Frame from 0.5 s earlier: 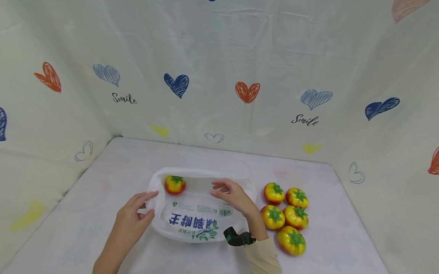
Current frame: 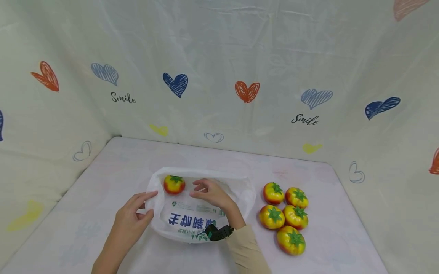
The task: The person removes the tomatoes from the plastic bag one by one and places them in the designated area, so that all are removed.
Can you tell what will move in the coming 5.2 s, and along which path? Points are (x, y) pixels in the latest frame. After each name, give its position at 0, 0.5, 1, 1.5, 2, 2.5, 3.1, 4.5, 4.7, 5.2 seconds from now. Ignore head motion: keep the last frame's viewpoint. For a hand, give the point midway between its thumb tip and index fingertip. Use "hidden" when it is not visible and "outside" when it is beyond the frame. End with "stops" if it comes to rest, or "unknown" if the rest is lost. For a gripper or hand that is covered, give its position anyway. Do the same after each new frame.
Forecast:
yellow-red tomato: (174, 184) (174, 184) (174, 184) (175, 184) (174, 184) (174, 185) (177, 191) (199, 200) (206, 202) (226, 210)
right hand: (189, 191) (180, 187) (172, 182) (169, 180) (171, 180) (170, 186) (172, 193) (193, 201) (200, 202) (222, 210)

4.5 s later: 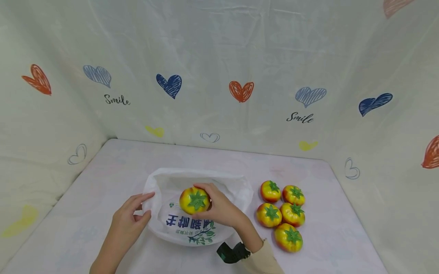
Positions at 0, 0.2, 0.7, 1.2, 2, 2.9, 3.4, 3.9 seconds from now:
yellow-red tomato: (195, 201) (202, 203) (222, 210) (248, 215) (290, 219) (319, 234) (317, 237) hidden
right hand: (190, 202) (197, 203) (218, 210) (246, 214) (291, 219) (321, 234) (319, 239) unknown

